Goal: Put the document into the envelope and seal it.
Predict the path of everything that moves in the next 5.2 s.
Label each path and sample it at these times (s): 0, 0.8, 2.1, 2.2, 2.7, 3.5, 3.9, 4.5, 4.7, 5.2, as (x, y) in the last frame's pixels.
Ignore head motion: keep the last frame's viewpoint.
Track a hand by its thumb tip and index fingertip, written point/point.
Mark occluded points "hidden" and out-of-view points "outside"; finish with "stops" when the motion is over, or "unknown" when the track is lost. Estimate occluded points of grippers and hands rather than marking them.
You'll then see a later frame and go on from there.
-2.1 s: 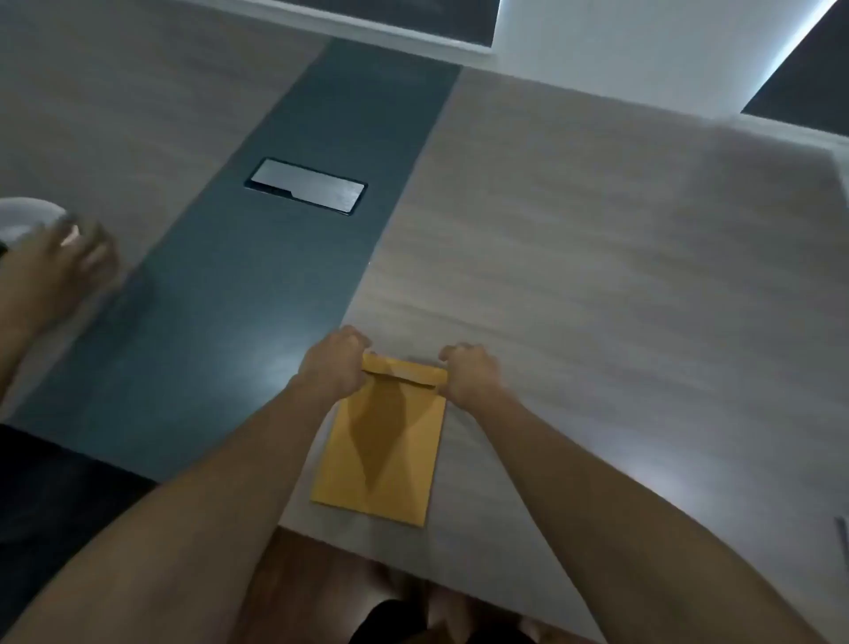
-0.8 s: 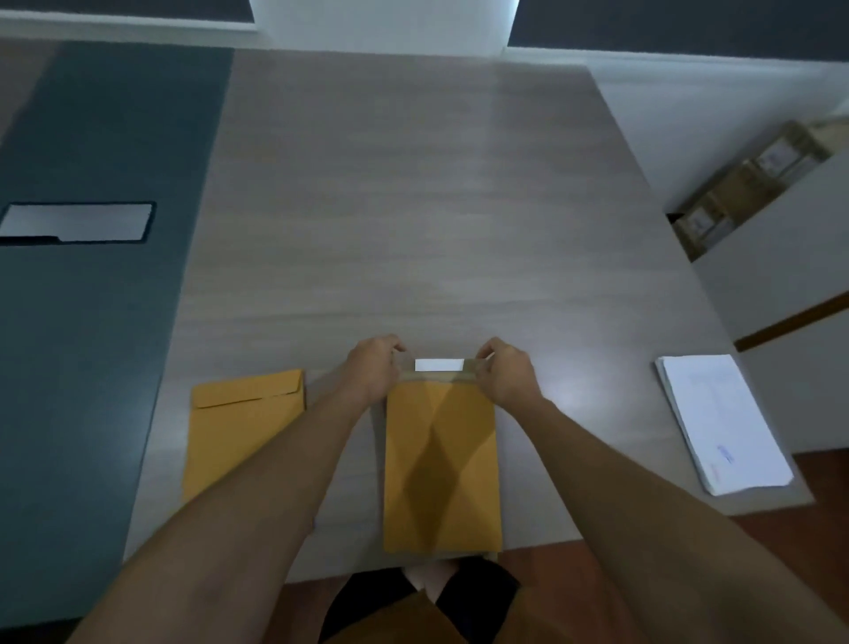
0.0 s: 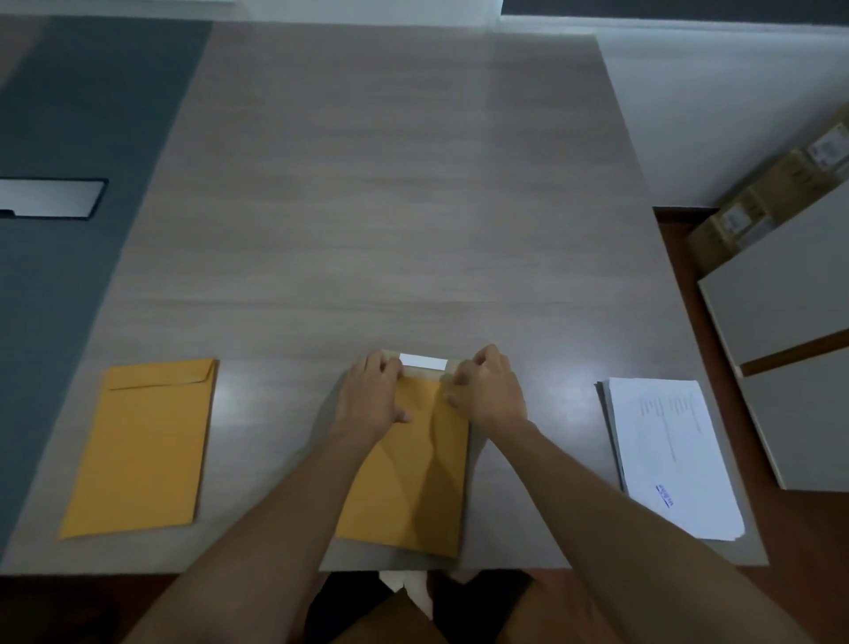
printed sheets with blue stamp: (671, 454) (671, 454) (637, 444) (636, 444) (641, 444) (631, 406) (514, 348) (430, 346) (431, 368) (431, 394)
left hand: (414, 414)/(400, 373) (477, 408)/(475, 380) (642, 460)/(620, 443) (640, 460)/(619, 441) (647, 457)/(637, 446) (637, 428)/(632, 413) (514, 383)/(510, 366) (365, 381)/(362, 357) (361, 400)/(367, 370) (375, 426)/(375, 400)
right hand: (446, 392)/(457, 377) (543, 394)/(558, 385) (687, 476)/(729, 456) (687, 476)/(729, 456) (686, 477)/(728, 457) (716, 444)/(743, 429) (596, 398)/(590, 392) (474, 372)/(483, 356) (470, 385)/(480, 372) (447, 417)/(467, 399)

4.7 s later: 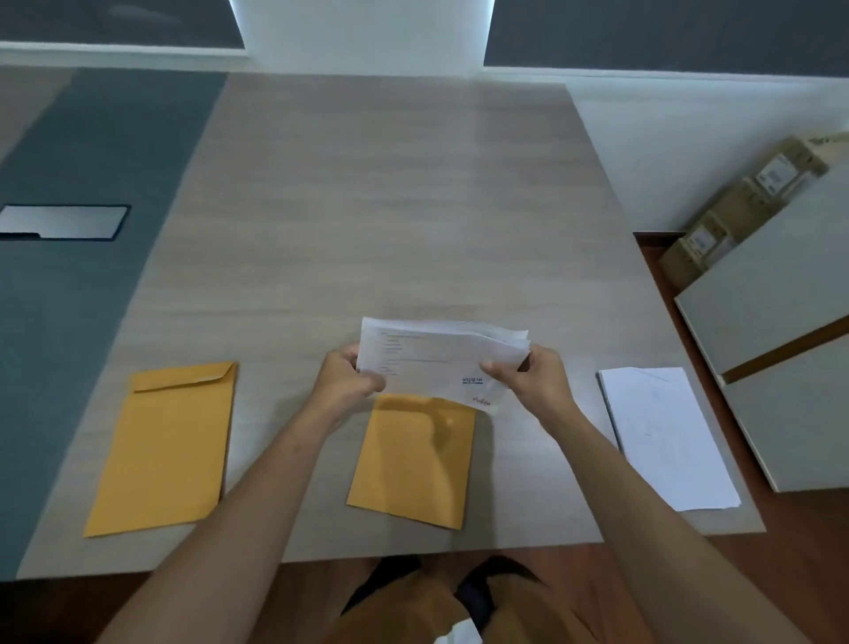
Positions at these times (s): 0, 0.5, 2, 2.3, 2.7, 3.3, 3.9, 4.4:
yellow envelope: (417, 445) (417, 445) (406, 439) (406, 438) (406, 438) (401, 437) (399, 432) (404, 415)
printed sheets with blue stamp: (440, 363) (435, 387) (497, 317) (492, 314) (492, 328) (487, 338) (470, 357) (478, 364)
left hand: (381, 387)/(386, 359) (393, 414)/(392, 391) (424, 406)/(413, 351) (424, 408)/(414, 352) (423, 408)/(414, 350) (425, 409)/(419, 352) (431, 408)/(416, 338) (472, 439)/(436, 339)
right hand: (482, 367)/(491, 354) (462, 400)/(477, 385) (522, 316)/(534, 308) (518, 313)/(529, 304) (516, 324)/(524, 316) (516, 335)/(510, 323) (493, 350)/(493, 344) (494, 362)/(487, 349)

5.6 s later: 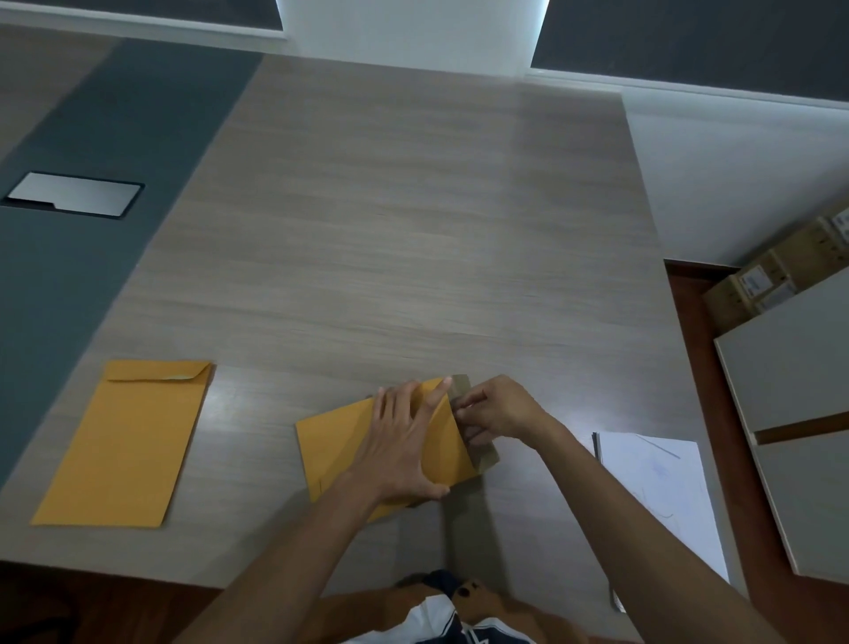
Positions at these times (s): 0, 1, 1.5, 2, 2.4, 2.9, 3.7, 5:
yellow envelope: (395, 445) (393, 439) (419, 438) (413, 437) (410, 448) stops
white adhesive backing strip: hidden (477, 387) (562, 361) stops
left hand: (451, 491)/(442, 376) (450, 482)/(431, 393) (437, 410)/(408, 364) (414, 395)/(403, 332) (388, 398)/(396, 372) (384, 412)/(386, 380) (410, 411)/(416, 372) (410, 403)/(401, 369)
right hand: (461, 414)/(453, 413) (493, 368)/(491, 368) (583, 367)/(584, 359) (457, 384)/(475, 333) (439, 410)/(433, 380) (426, 407)/(436, 376) (463, 414)/(470, 392) (455, 416)/(460, 393)

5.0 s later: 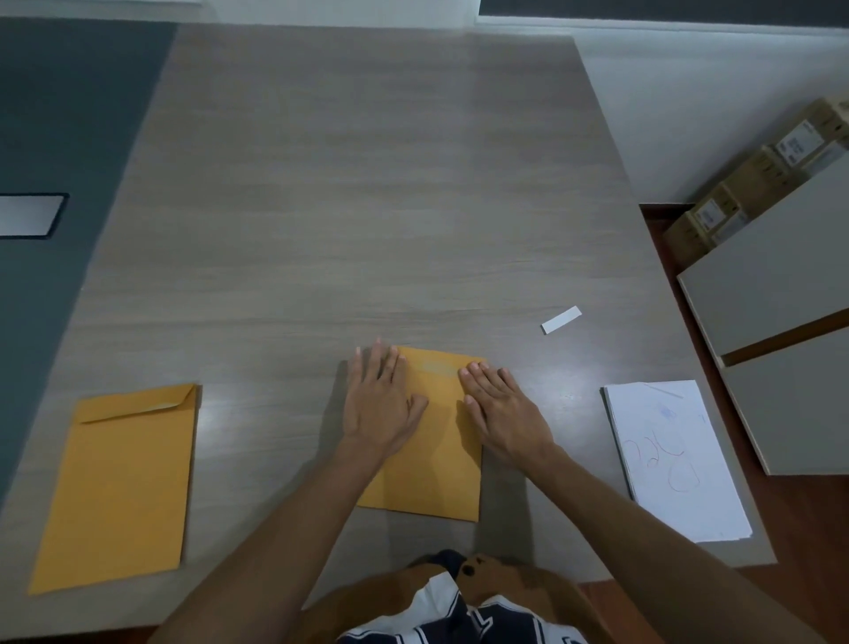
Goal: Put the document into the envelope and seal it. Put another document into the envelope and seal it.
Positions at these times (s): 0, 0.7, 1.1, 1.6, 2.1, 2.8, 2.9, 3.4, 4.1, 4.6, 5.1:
yellow envelope: (427, 434) (427, 433) (437, 424) (477, 347) (481, 277) stops
yellow envelope: (121, 483) (121, 483) (121, 483) (121, 483) (121, 483) (121, 483) (121, 483) (160, 465) (198, 452) (389, 478) (428, 492)
left hand: (420, 391)/(402, 357) (399, 396)/(395, 357) (433, 419)/(401, 350) (470, 362)/(440, 289) (477, 291)/(443, 230) (429, 318)/(380, 270) (394, 336)/(340, 291) (174, 471)/(89, 460) (165, 480)/(84, 467) (379, 443)/(346, 398) (453, 463)/(417, 398)
right hand: (468, 396)/(466, 371) (475, 392)/(471, 374) (450, 426)/(475, 356) (485, 345)/(511, 293) (491, 274)/(509, 232) (448, 290)/(454, 276) (412, 311)/(418, 293) (221, 413)/(223, 379) (222, 370)/(231, 374) (437, 383)/(434, 387) (504, 421)/(498, 415)

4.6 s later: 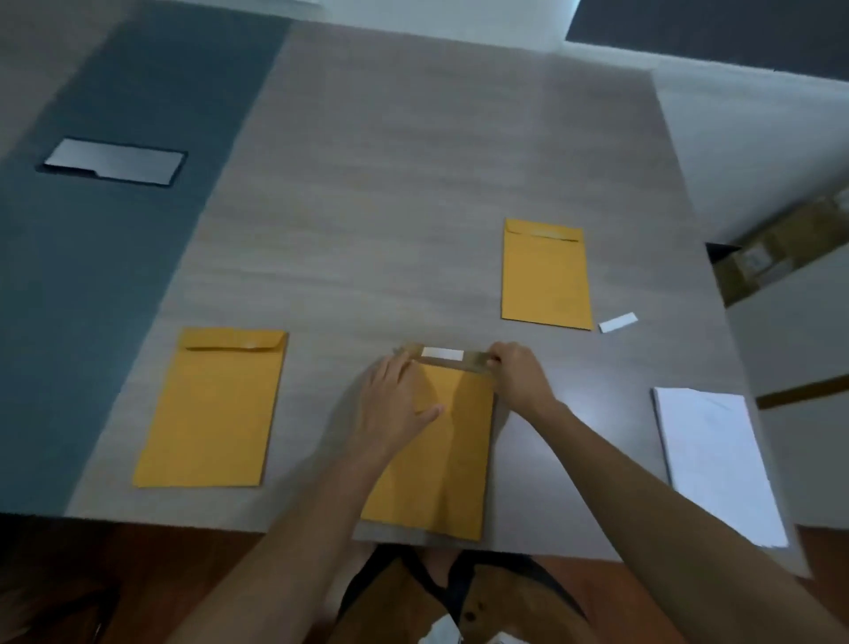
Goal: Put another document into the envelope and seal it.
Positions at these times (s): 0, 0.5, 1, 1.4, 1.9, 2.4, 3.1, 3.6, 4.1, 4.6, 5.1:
yellow envelope: (435, 445) (474, 462) (484, 460) stops
white sheets with red scribbles: (716, 462) (716, 462) (716, 462) (716, 462) (709, 462) (714, 462) (703, 438) (592, 366) (528, 369) (521, 409) (519, 407)
left hand: (442, 402)/(413, 361) (506, 432)/(477, 371) (519, 422)/(495, 385) (650, 459)/(622, 417) (715, 473)/(671, 456) (713, 464)/(683, 448) (685, 427)/(675, 428) (562, 382)/(574, 391) (462, 384)/(458, 366) (471, 415)/(475, 408) (478, 410)/(481, 403)
right hand: (496, 359)/(492, 364) (555, 402)/(549, 397) (573, 398)/(569, 387) (695, 436)/(720, 423) (729, 475)/(771, 460) (727, 473)/(772, 458) (747, 456)/(768, 440) (640, 396)/(642, 387) (581, 388)/(586, 370) (556, 426)/(572, 408) (549, 426)/(566, 408)

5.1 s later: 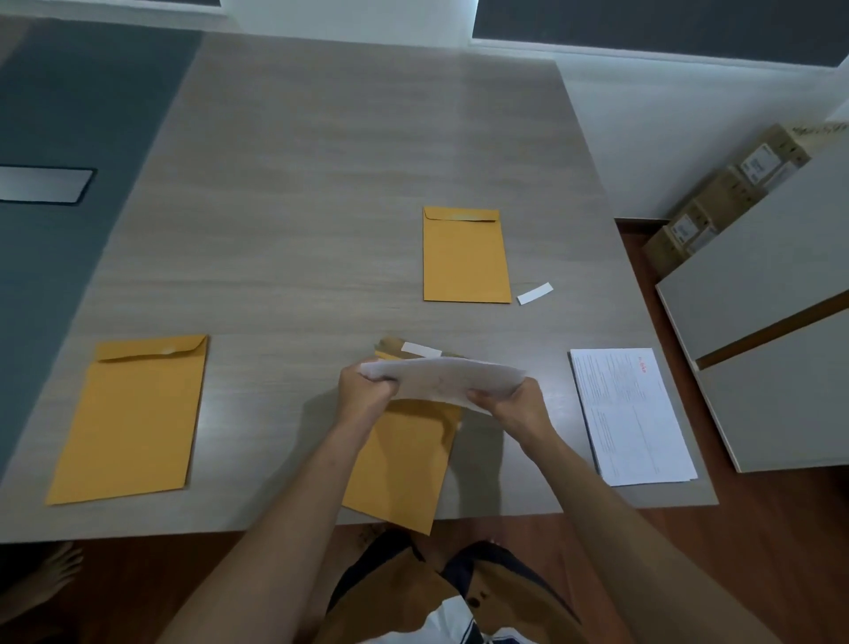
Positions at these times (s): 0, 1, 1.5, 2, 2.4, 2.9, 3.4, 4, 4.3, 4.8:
yellow envelope: (405, 441) (397, 432) (381, 434) (377, 427) (373, 417) (391, 405) (396, 405) (398, 400) (390, 400) (400, 393)
white sheets with red scribbles: (442, 381) (470, 312) (474, 336) (456, 348) (453, 359) (459, 356) (464, 376) (462, 381) (454, 386) hidden
left hand: (397, 386)/(400, 380) (408, 402)/(399, 350) (405, 402)/(394, 346) (402, 403)/(399, 339) (445, 432)/(402, 334) (459, 426)/(425, 327) (463, 428)/(434, 325) (463, 426)/(434, 322) (459, 423)/(427, 321) (459, 424)/(425, 319)
right hand: (468, 394)/(487, 377) (500, 310)/(516, 309) (498, 330)/(514, 324) (473, 348)/(472, 336) (475, 344)/(473, 334) (449, 362)/(450, 349) (450, 362)/(453, 368) (449, 367)/(445, 367) (444, 373)/(438, 376) (445, 368)/(434, 367)

